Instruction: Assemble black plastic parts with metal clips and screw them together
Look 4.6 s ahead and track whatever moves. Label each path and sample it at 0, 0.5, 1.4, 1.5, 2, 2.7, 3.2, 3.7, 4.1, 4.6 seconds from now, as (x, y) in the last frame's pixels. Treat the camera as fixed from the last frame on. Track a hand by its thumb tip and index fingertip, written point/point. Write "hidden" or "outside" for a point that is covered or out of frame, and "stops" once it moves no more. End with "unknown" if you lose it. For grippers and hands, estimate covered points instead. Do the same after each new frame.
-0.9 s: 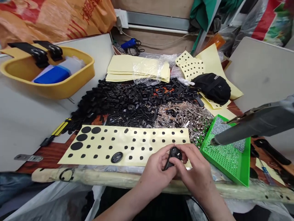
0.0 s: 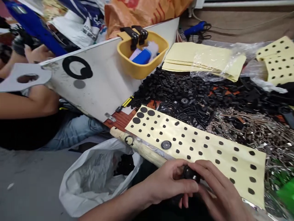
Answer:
black plastic arm with round head: (190, 174) (130, 146) (145, 123) (145, 123) (144, 122) (145, 114) (151, 117) (193, 147) (198, 155) (199, 156)
black ring-shaped adhesive pad: (151, 113) (151, 113) (151, 113) (151, 113) hidden hidden (167, 119) (213, 150) (208, 156) (205, 155)
left hand: (202, 190)/(200, 177) (139, 147)/(138, 135) (141, 127)/(150, 113) (140, 127)/(150, 112) (141, 125)/(151, 116) (141, 120)/(149, 118) (157, 122)/(161, 113) (199, 156)/(194, 139) (204, 163)/(200, 147) (205, 163)/(201, 148)
right hand: (196, 184)/(190, 167) (163, 128)/(161, 130) (154, 115)/(153, 115) (154, 114)/(153, 115) (153, 116)/(152, 118) (152, 118)/(150, 120) (170, 120)/(172, 120) (220, 152)/(223, 144) (218, 156)/(221, 148) (214, 154)/(218, 147)

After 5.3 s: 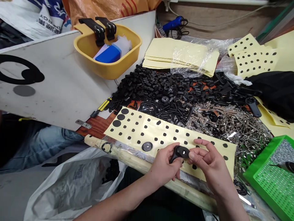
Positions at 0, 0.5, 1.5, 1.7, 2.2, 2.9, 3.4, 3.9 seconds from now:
black plastic arm with round head: (179, 153) (179, 153) (178, 153) (179, 153) (178, 151) (170, 159) (154, 162) (146, 169)
black ring-shaped adhesive pad: (183, 152) (183, 152) (181, 151) (180, 152) (179, 151) (172, 156) (155, 161) (148, 166)
left hand: (183, 160)/(181, 144) (183, 161)/(181, 145) (183, 157)/(184, 148) (180, 151)/(184, 147) (181, 152)/(183, 149) (176, 158)/(179, 149) (159, 168)/(162, 151) (148, 166)/(157, 154)
right hand: (189, 152)/(194, 142) (188, 152)/(193, 142) (186, 150)/(194, 143) (186, 151)/(194, 144) (184, 152)/(190, 149) (179, 156)/(179, 156) (160, 163)/(162, 162) (151, 167)/(155, 164)

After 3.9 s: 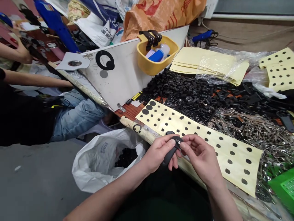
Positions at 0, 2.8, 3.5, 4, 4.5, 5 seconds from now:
left hand: (177, 141)/(182, 138) (192, 152)/(193, 153) (191, 155)/(193, 157) (194, 152)/(194, 155) (191, 152)/(195, 154) (192, 149)/(195, 152)

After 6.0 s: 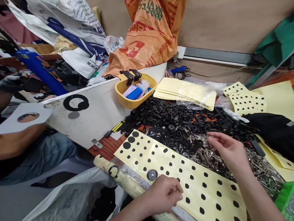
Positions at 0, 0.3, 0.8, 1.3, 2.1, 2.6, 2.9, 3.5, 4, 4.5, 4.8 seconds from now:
silver metal clip: (209, 138) (220, 162) (218, 157) (214, 160) (207, 177) (202, 189) (204, 192) (206, 194) (203, 194) (199, 198) (198, 195)
black round plastic disc: hidden hidden (185, 135) (187, 152) (187, 177) (188, 188) (190, 192) (193, 188) (192, 189) (190, 191) (189, 189)
left hand: (180, 199)/(183, 199) (181, 166)/(185, 164) (181, 136)/(184, 135) (194, 153)/(190, 149) (204, 183)/(197, 182) (201, 180)/(191, 182) (203, 182)/(194, 186) (191, 193)/(197, 180) (194, 187)/(196, 182) (190, 185)/(195, 183) (190, 185)/(194, 181)
right hand: (208, 138)/(207, 135) (222, 160)/(221, 157) (221, 160)/(219, 156) (216, 162)/(214, 156) (202, 189)/(197, 188) (209, 201)/(207, 187) (205, 197)/(203, 190) (214, 199)/(212, 189) (211, 203)/(208, 194) (204, 203)/(200, 196) (203, 201)/(198, 193)

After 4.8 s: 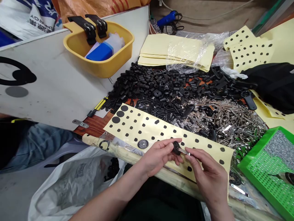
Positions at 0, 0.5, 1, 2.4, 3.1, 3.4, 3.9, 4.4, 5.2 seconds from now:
left hand: (177, 144)/(182, 141) (180, 147)/(184, 142) (180, 148)/(184, 143) (180, 148)/(184, 144) (181, 149)/(185, 145) (182, 151)/(185, 146) (181, 152)/(184, 146) (180, 154)/(184, 146) (177, 155)/(182, 146)
right hand: (189, 155)/(185, 150) (187, 155)/(184, 150) (187, 155)/(183, 149) (185, 154)/(182, 153) (185, 155)/(183, 156) (184, 155)/(182, 158) (183, 156)/(181, 159) stops

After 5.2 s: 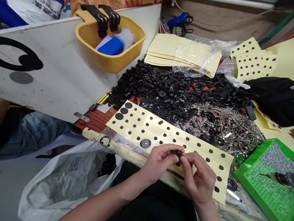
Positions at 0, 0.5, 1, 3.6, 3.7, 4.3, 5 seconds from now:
silver metal clip: hidden hidden (182, 154) hidden hidden hidden (190, 155)
black round plastic disc: (177, 155) (179, 157) (179, 153) hidden hidden hidden (199, 155)
small black plastic sleeve: (93, 107) (93, 107) (93, 107) (93, 107) (93, 107) (122, 122) (177, 150)
right hand: (184, 159)/(181, 163) (185, 162)/(182, 163) (184, 157)/(182, 155) unknown

